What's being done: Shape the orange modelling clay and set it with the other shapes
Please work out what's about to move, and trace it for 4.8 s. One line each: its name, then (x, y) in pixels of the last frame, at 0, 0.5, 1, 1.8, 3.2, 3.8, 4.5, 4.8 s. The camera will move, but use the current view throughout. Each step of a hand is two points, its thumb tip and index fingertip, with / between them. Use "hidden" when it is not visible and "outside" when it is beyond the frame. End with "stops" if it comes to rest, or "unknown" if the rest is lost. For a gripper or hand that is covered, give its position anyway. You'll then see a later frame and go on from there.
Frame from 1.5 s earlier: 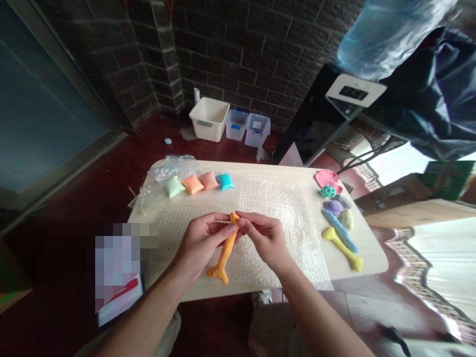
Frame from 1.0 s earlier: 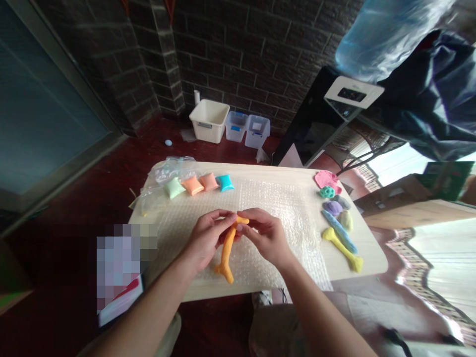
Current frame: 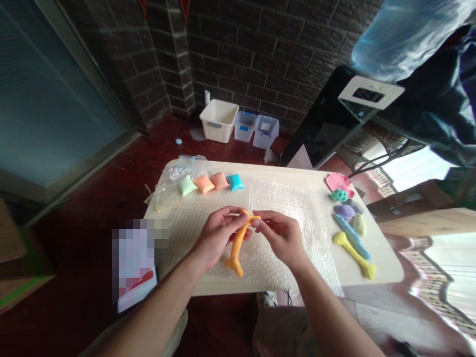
orange modelling clay: (237, 243) (243, 239) (237, 242) (241, 238) (241, 254) (250, 261) (244, 253) (243, 250)
left hand: (252, 215)/(248, 215) (257, 224)/(253, 220) (250, 220)/(256, 209) (256, 219)/(253, 219) (248, 219)/(248, 224) (253, 231)/(252, 228) (250, 220)/(251, 218) (251, 227)/(252, 221)
right hand: (253, 224)/(252, 216) (259, 219)/(257, 216) (262, 221)/(255, 208) (254, 224)/(253, 218) (250, 233)/(250, 228) (253, 233)/(252, 230) (254, 230)/(253, 227) (254, 228)/(252, 224)

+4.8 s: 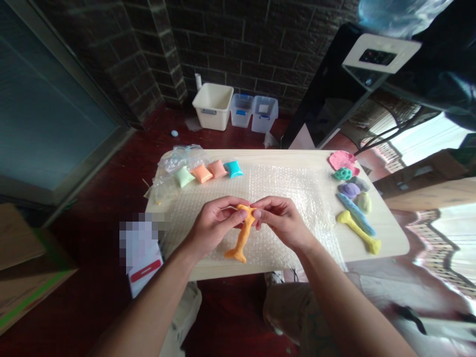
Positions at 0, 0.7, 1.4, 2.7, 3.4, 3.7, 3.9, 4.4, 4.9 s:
orange modelling clay: (243, 235) (250, 243) (242, 225) (234, 226) (238, 220) (243, 222) (252, 215) (259, 204) (258, 231)
left hand: (250, 212)/(251, 207) (255, 225)/(253, 219) (248, 205)/(250, 198) (247, 208)/(245, 222) (246, 203)/(246, 217) (252, 206)/(254, 220) (258, 204)/(256, 219) (261, 208)/(258, 219) (260, 203)/(267, 216)
right hand: (253, 213)/(251, 210) (256, 220)/(254, 217) (259, 206)/(257, 203) (248, 220)/(240, 211) (248, 213)/(243, 208) (258, 210)/(253, 200) (260, 204)/(255, 199) (277, 189)/(263, 192) (269, 199)/(266, 195)

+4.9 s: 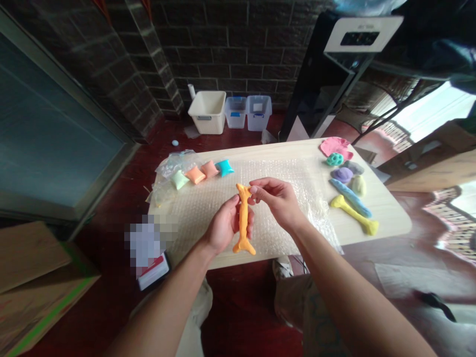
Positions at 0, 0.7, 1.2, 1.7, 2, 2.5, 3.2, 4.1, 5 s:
orange modelling clay: (243, 219) (234, 227) (247, 221) (247, 220) (241, 213) (240, 208) (237, 208) (245, 197) (248, 227)
left hand: (241, 193)/(252, 206) (244, 194)/(246, 210) (249, 193)/(253, 201) (251, 195)/(254, 201) (251, 194)/(252, 199) (250, 192)/(246, 191) (249, 195)/(243, 196) (249, 202)/(249, 198) (256, 201)/(267, 220)
right hand: (249, 188)/(249, 186) (242, 198)/(241, 202) (248, 189)/(245, 188) (246, 192)/(244, 192) (249, 187)/(247, 190) (249, 188)/(248, 189) (245, 193)/(244, 194) (250, 192)/(245, 193) (250, 195)/(252, 204)

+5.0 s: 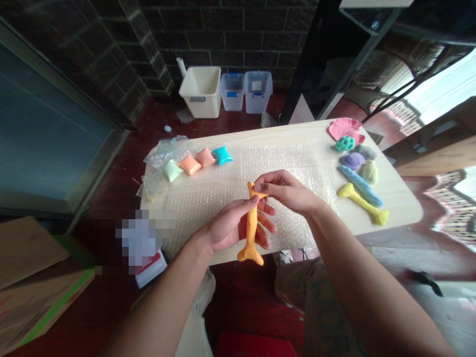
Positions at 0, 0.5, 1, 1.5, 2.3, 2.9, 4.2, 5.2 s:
orange modelling clay: (251, 224) (249, 225) (247, 212) (251, 213) (251, 214) (248, 211) (248, 203) (241, 213)
left hand: (260, 195)/(272, 215) (264, 199)/(263, 216) (278, 222)/(256, 220) (278, 216)/(253, 228) (278, 218)/(255, 227) (274, 213)/(256, 224) (263, 202)/(256, 213) (246, 188)/(251, 208)
right hand: (253, 188)/(255, 198) (252, 191)/(253, 198) (247, 196)/(249, 202) (251, 193)/(253, 200) (249, 197)/(253, 203) (245, 201)/(250, 207) (249, 187)/(253, 197) (247, 189)/(242, 185)

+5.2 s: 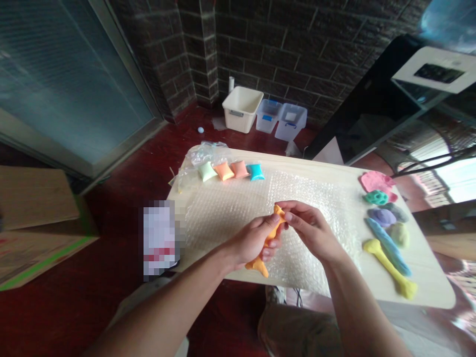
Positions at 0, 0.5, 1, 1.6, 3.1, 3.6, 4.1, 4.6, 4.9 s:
left hand: (284, 213)/(280, 233) (283, 215)/(283, 224) (285, 219)/(280, 221) (284, 214)/(280, 223) (282, 212)/(279, 208) (283, 210)/(281, 208) (286, 214)/(291, 220) stops
right hand: (283, 214)/(276, 208) (284, 214)/(280, 214) (284, 214)/(281, 215) (283, 218)/(280, 218) (277, 215)/(278, 213) (282, 217)/(283, 204) (287, 231)/(285, 211) (285, 233)/(282, 216) (286, 233)/(284, 217)

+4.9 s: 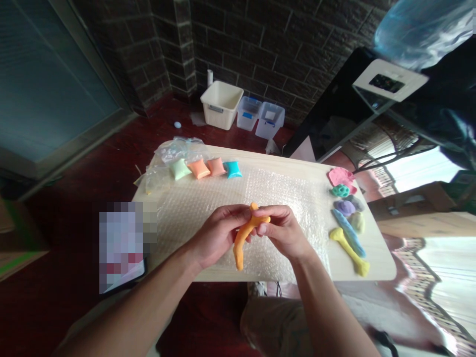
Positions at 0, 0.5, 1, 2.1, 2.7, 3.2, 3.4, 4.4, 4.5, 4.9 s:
orange modelling clay: (242, 234) (239, 233) (243, 234) (242, 228) (234, 234) (232, 240) (231, 241) (233, 231) stops
left hand: (257, 212)/(262, 219) (257, 211)/(256, 213) (258, 213)/(255, 211) (256, 207)/(255, 212) (252, 215)/(252, 228) (251, 219)/(254, 232) (251, 220)/(252, 233) (252, 205)/(252, 216) stops
right hand: (258, 230)/(256, 214) (255, 220)/(257, 202) (254, 213)/(253, 209) (256, 208)/(255, 203) (259, 215)/(255, 207) (258, 223)/(255, 213) (257, 224)/(253, 216) (252, 222)/(251, 211) stops

